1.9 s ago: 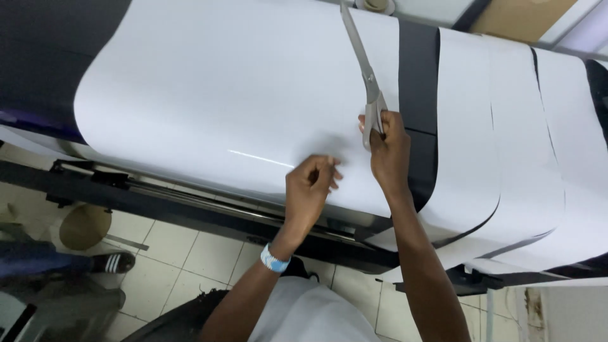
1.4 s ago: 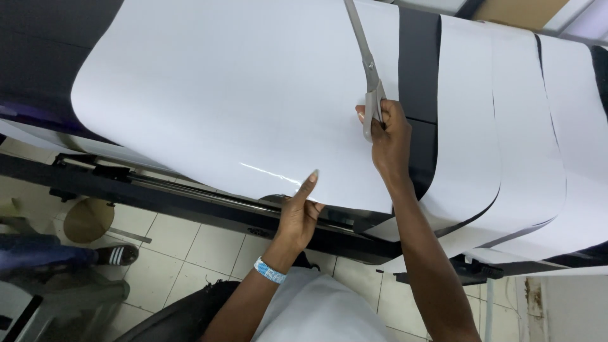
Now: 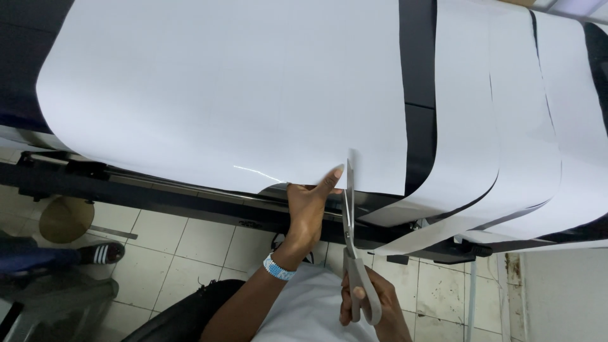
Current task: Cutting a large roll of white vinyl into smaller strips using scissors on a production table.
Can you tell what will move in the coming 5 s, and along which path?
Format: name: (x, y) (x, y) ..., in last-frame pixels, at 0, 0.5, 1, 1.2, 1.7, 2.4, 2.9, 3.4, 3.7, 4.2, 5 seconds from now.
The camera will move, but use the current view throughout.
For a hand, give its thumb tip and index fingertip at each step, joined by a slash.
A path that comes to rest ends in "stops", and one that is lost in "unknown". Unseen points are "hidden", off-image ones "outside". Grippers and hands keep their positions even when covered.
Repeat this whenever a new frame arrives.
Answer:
large grey scissors: (350, 235) (344, 227) (343, 224) (342, 222) (340, 224) (346, 223) (347, 218) (349, 211) (348, 203) (350, 188) (351, 169)
left hand: (343, 173)/(341, 173) (343, 171)/(342, 176) (343, 172)/(343, 178) (343, 173)/(342, 177) (338, 173)/(347, 175) (336, 173)/(318, 211) (337, 173)/(320, 211) (339, 174)/(317, 213) stops
right hand: (351, 282)/(341, 285) (345, 272)/(332, 272) (335, 264)/(329, 267) (334, 265)/(329, 267) (332, 266)/(327, 269) (340, 263)/(336, 276) (345, 255)/(339, 269) (351, 245)/(343, 261) (354, 238)/(341, 254) (360, 224)/(344, 242) (363, 201)/(350, 221)

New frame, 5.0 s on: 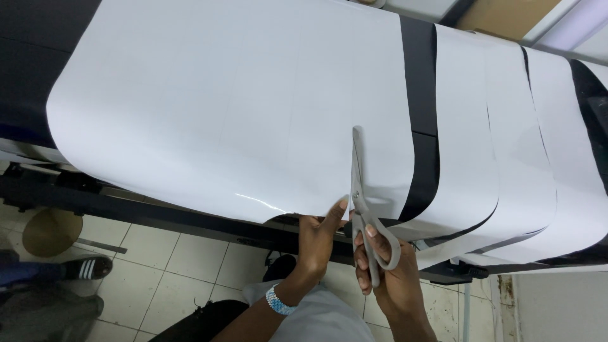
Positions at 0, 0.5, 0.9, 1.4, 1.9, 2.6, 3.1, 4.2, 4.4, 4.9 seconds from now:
large grey scissors: (358, 194) (357, 182) (358, 173) (358, 162) (358, 150) (359, 138) (360, 126) (361, 103) (362, 99) (362, 88)
large white vinyl sheet: (237, 108) (239, 108) (240, 107) (240, 107) (242, 106) (244, 106) (246, 106) stops
left hand: (346, 202)/(325, 240) (346, 202)/(338, 238) (345, 204)/(322, 240) (344, 205)/(333, 240) (345, 205)/(339, 240) (346, 208)/(332, 240) (346, 208)/(320, 242) (346, 207)/(327, 241) (345, 208)/(324, 245) (345, 208)/(321, 241)
right hand: (370, 226)/(356, 245) (372, 209)/(357, 229) (372, 198)/(355, 219) (371, 183)/(357, 205) (369, 167)/(356, 191) (368, 152)/(357, 175) (368, 137)/(358, 161) (368, 110)/(360, 129) (368, 105)/(362, 120) (367, 92)/(362, 105)

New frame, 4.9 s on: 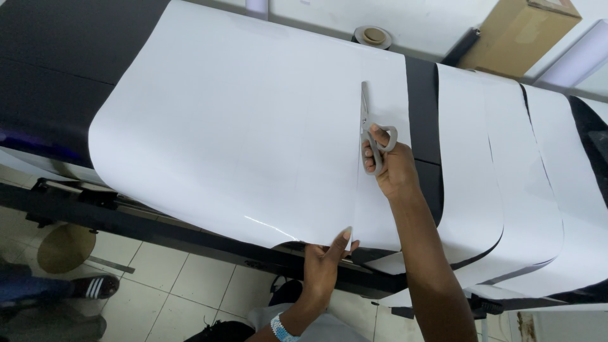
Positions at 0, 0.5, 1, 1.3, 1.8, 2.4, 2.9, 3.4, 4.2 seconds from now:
large grey scissors: (367, 122) (366, 113) (365, 108) (366, 108) (364, 106) (365, 102) (366, 95) (365, 88) (366, 90)
left hand: (350, 232)/(327, 264) (351, 231)/(326, 264) (359, 250)/(358, 258) (346, 180)/(349, 172) (358, 157)/(362, 133) stops
right hand: (371, 125)/(367, 136) (372, 116)/(367, 125) (367, 112)/(363, 129) (367, 113)/(361, 131) (366, 111)/(360, 130) (369, 105)/(363, 123) (369, 96)/(363, 115) (366, 86)/(362, 104) (367, 88)/(362, 106)

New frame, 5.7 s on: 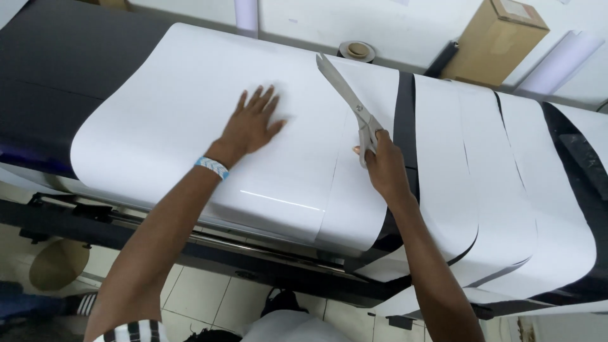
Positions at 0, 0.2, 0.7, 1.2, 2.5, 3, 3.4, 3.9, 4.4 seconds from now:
large grey scissors: (360, 108) (345, 119) (355, 168) (363, 129) (405, 185) (401, 282) (386, 253) (356, 197) (360, 184)
large white vinyl sheet: (249, 144) (248, 145) (255, 149) (251, 151) (240, 124) (236, 121) stops
left hand: (284, 122)/(278, 98) (281, 130)/(269, 106) (275, 201)/(256, 165) (333, 175)/(330, 145) (406, 163)/(400, 160) (409, 165)/(395, 151) (412, 160)/(401, 156) (416, 125)/(418, 127) (329, 203)/(337, 204)
right hand: (365, 150)/(373, 133) (363, 155)/(369, 138) (372, 207)/(377, 187) (367, 166)/(377, 161) (416, 231)/(400, 229) (421, 326)/(425, 323) unknown

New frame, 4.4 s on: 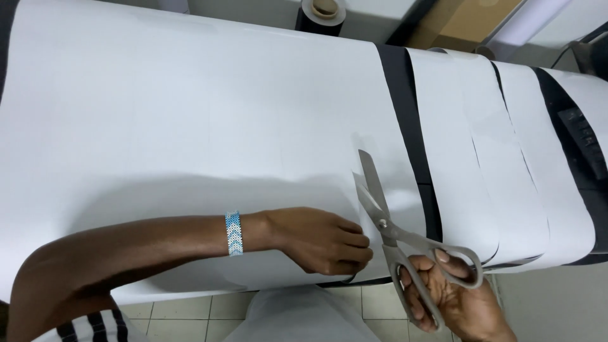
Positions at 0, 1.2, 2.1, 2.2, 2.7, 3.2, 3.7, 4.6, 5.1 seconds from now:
large grey scissors: (384, 223) (374, 223) (367, 214) (366, 215) (366, 214) (365, 212) (364, 209) (363, 202) (362, 196)
left hand: (356, 259)/(364, 258) (351, 266)/(377, 245) (350, 266)/(377, 246) (350, 267)/(376, 247) (350, 267)/(377, 247) (349, 266)/(376, 249) (348, 265)/(370, 251) (348, 265)/(372, 251) (349, 267)/(378, 250)
right hand: (433, 250)/(402, 285) (394, 261)/(387, 283) (386, 245)/(378, 272) (386, 246)/(378, 272) (386, 244)/(380, 271) (387, 242)/(374, 266) (388, 239)/(373, 263) (387, 229)/(372, 254) (386, 223)/(372, 250)

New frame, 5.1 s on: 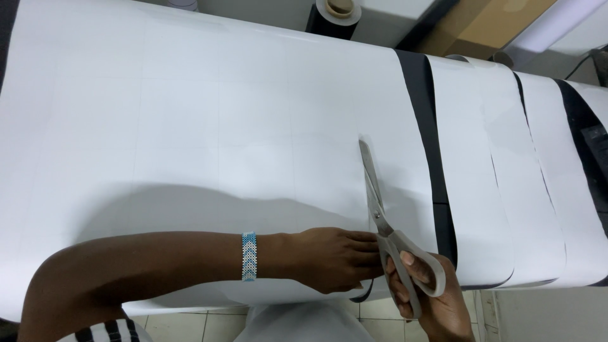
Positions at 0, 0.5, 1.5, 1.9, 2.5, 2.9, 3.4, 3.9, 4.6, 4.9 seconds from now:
large grey scissors: (378, 216) (378, 211) (375, 205) (377, 204) (375, 205) (376, 207) (374, 207) (373, 204) (372, 200) (372, 197)
left hand: (362, 289)/(392, 273) (361, 289)/(392, 271) (360, 289)/(388, 272) (365, 284)/(390, 265) (368, 255)/(378, 226) (369, 254)/(385, 221) (368, 254)/(380, 224) stops
right hand: (403, 247)/(386, 272) (403, 243)/(386, 266) (400, 235)/(381, 259) (407, 236)/(387, 257) (408, 242)/(382, 256) (406, 243)/(382, 262) (402, 242)/(378, 262) (401, 240)/(378, 260) (402, 235)/(380, 253) (404, 231)/(378, 250)

